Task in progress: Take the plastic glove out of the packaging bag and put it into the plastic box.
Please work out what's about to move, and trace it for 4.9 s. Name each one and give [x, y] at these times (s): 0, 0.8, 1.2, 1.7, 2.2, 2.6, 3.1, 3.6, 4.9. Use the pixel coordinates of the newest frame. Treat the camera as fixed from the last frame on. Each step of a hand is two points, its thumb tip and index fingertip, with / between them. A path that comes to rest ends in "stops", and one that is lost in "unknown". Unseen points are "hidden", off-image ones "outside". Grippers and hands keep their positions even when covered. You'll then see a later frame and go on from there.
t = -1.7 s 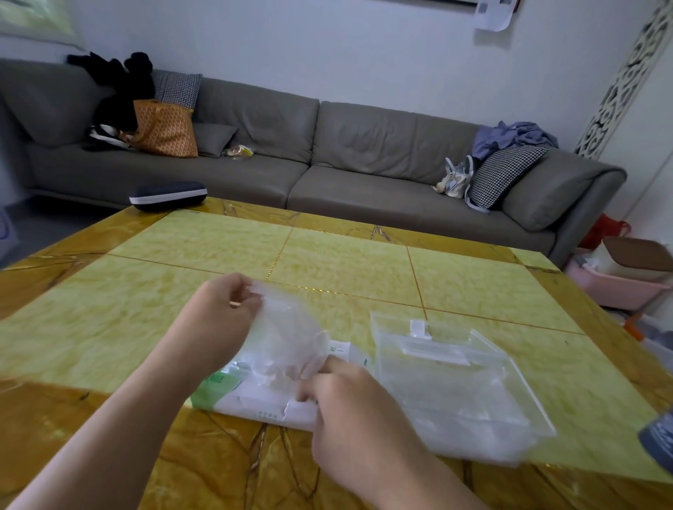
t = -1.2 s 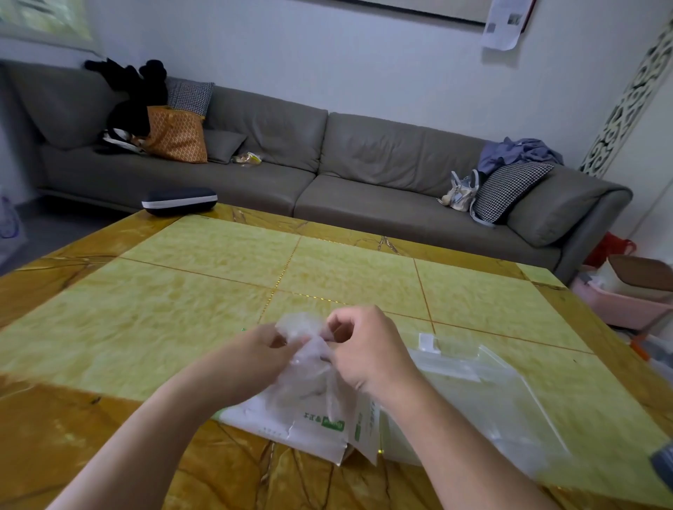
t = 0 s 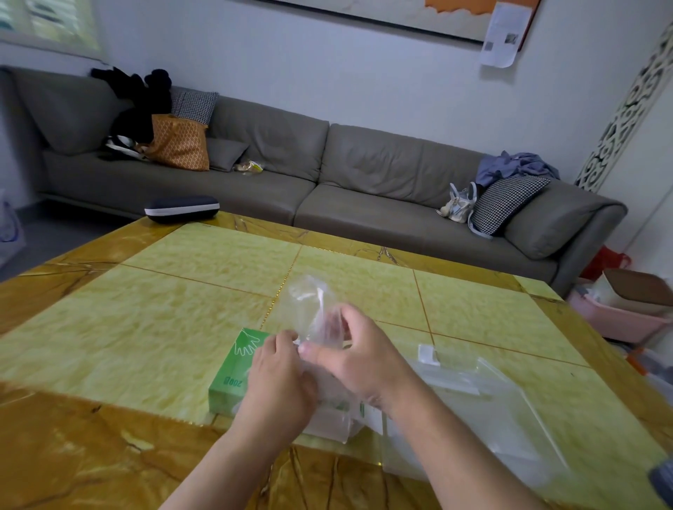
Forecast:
clear plastic glove: [313, 321] [309, 327] [269, 358] [275, 340] [341, 267] [416, 302] [421, 406] [472, 399] [465, 438]
left hand: [305, 371]/[299, 338] [312, 384]/[280, 338] [317, 404]/[290, 342] [315, 419]/[294, 356] [321, 388]/[306, 347] [382, 295]/[385, 320] [395, 349]/[398, 367] [507, 341]/[513, 344] [457, 432]/[468, 428]
right hand: [301, 344]/[316, 338] [299, 326]/[286, 347] [294, 357]/[263, 348] [313, 364]/[317, 376] [335, 279]/[309, 295] [407, 314]/[386, 332] [453, 339]/[450, 339] [528, 357]/[522, 378] [478, 443]/[474, 443]

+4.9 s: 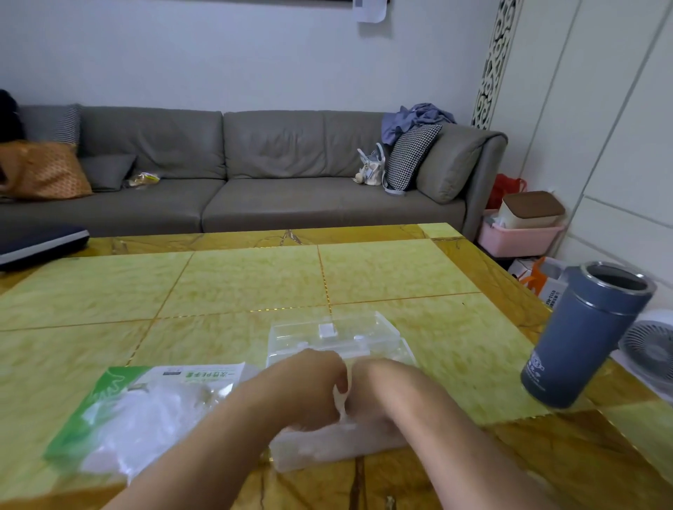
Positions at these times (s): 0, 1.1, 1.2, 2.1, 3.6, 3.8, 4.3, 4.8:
clear plastic glove: [147, 421] [147, 421] [148, 431] [113, 409] [121, 402] [182, 414] [92, 458] [140, 354]
left hand: [328, 403]/[344, 394] [123, 388]/[138, 375] [142, 408]/[151, 398] [146, 424]/[155, 390] [188, 412]/[178, 370] [186, 416]/[165, 358] [179, 433]/[183, 384] [80, 330]/[95, 336]
right hand: [353, 405]/[358, 404] [139, 412]/[181, 390] [159, 413]/[178, 408] [127, 347]/[138, 392] [20, 328]/[154, 338] [215, 378]/[213, 382] [64, 413]/[73, 433] [145, 377]/[181, 351]

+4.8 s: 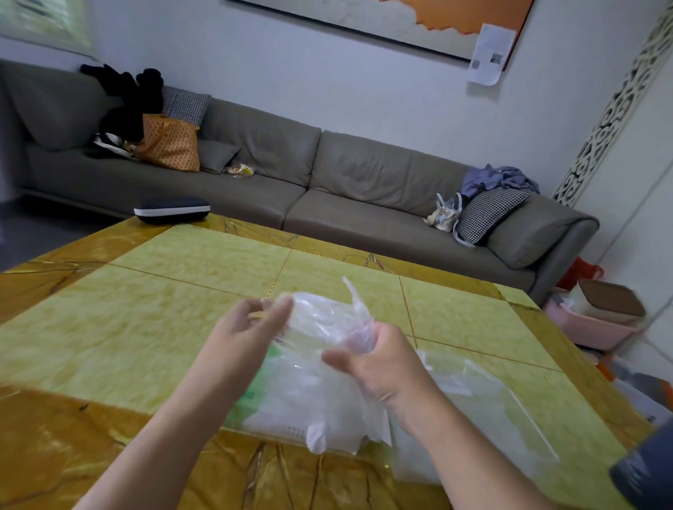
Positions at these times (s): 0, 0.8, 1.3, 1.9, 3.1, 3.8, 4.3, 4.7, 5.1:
clear plastic glove: [321, 336] [437, 343] [424, 334] [504, 292] [500, 428] [466, 445] [462, 459] hidden hidden
left hand: [290, 304]/[289, 310] [375, 323]/[336, 293] [399, 365]/[401, 366] [554, 342]/[517, 306] [475, 467]/[463, 427] [455, 448]/[459, 437] [444, 434]/[437, 442] [451, 429]/[464, 423] [383, 364]/[378, 331]
right hand: [316, 356]/[339, 343] [460, 335]/[451, 333] [500, 359]/[497, 338] [501, 374]/[491, 327] [566, 422]/[545, 407] [466, 430]/[474, 440] [484, 447]/[477, 436] [485, 428]/[482, 430] [493, 402]/[479, 415]

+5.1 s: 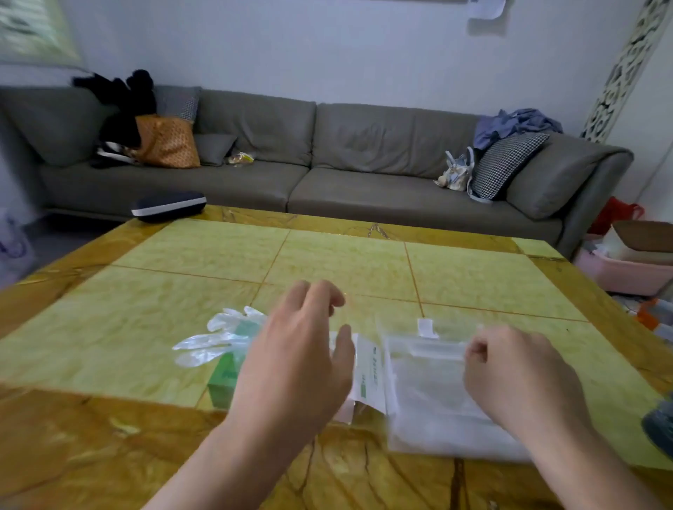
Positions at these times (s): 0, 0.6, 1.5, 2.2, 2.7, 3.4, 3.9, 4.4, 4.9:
clear plastic glove: [223, 339] [275, 282] [419, 334] [455, 387] [429, 406] [450, 409] hidden hidden hidden
clear plastic glove: hidden [280, 373] [280, 373] [280, 373] [280, 373] [280, 373] [280, 373] [283, 347] [300, 299]
left hand: [355, 330]/[348, 296] [240, 259]/[257, 259] [519, 366]/[509, 354] [453, 435]/[452, 389] [442, 369]/[451, 362] [446, 389]/[461, 379] [247, 341]/[284, 328] [263, 363]/[274, 335] [280, 380]/[277, 338]
right hand: [490, 359]/[476, 373] [459, 339]/[435, 337] [511, 346]/[504, 354] [545, 353]/[534, 343] [492, 407]/[476, 405] [482, 395]/[478, 393] [386, 366]/[347, 319] [313, 332]/[296, 344] [366, 256]/[351, 265]

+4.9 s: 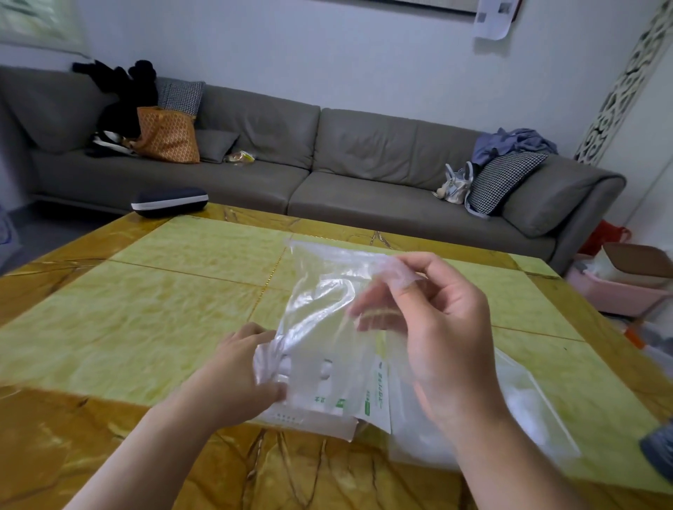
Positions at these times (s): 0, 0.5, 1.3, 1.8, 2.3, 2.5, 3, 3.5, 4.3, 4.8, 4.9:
clear plastic glove: [326, 310] [358, 356] [478, 379] [492, 407] [468, 427] [462, 431] [462, 432] hidden hidden hidden hidden
left hand: [293, 391]/[288, 346] [333, 329]/[334, 335] [496, 324]/[506, 315] [472, 437]/[462, 404] [462, 426]/[467, 422] [454, 430]/[455, 419] [445, 419]/[441, 403] [427, 380]/[455, 378] [442, 380]/[443, 382] [446, 411]/[437, 400] [442, 401]/[441, 398]
right hand: [396, 270]/[380, 279] [412, 324]/[398, 335] [511, 351]/[514, 366] [532, 383]/[537, 392] [490, 406]/[498, 417] [475, 417]/[480, 428] [476, 424]/[472, 418] [494, 398]/[477, 405] [492, 399]/[470, 403] [488, 420]/[483, 426] [491, 417]/[487, 426]

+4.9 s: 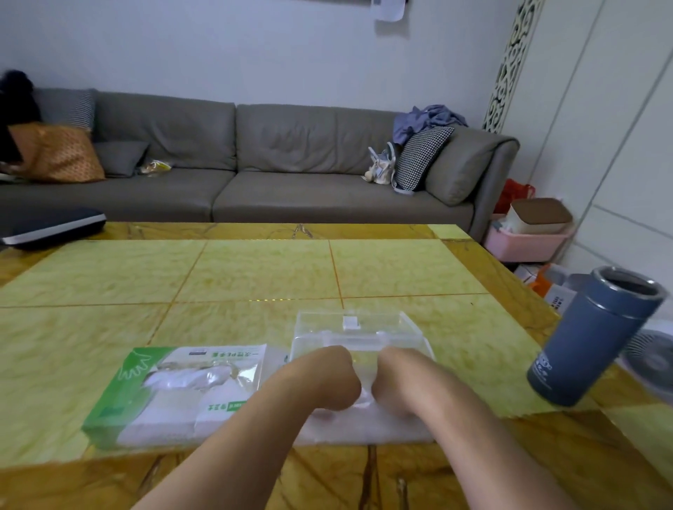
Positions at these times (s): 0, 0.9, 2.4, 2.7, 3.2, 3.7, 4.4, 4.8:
clear plastic glove: [189, 378] [203, 381] [205, 387] [208, 383] [193, 372] [203, 371] [176, 371] [165, 363]
left hand: [339, 381]/[342, 379] [187, 367]/[191, 374] [202, 354]/[198, 363] [178, 364]/[181, 381] [191, 326]/[181, 365] [193, 320]/[204, 341] [158, 305]/[172, 330] [143, 283]/[159, 310]
right hand: [390, 385]/[389, 394] [212, 412]/[190, 393] [213, 422]/[192, 400] [219, 432]/[201, 386] [217, 429]/[198, 407] [214, 428]/[201, 414] [213, 415]/[197, 417] [208, 424]/[186, 400]

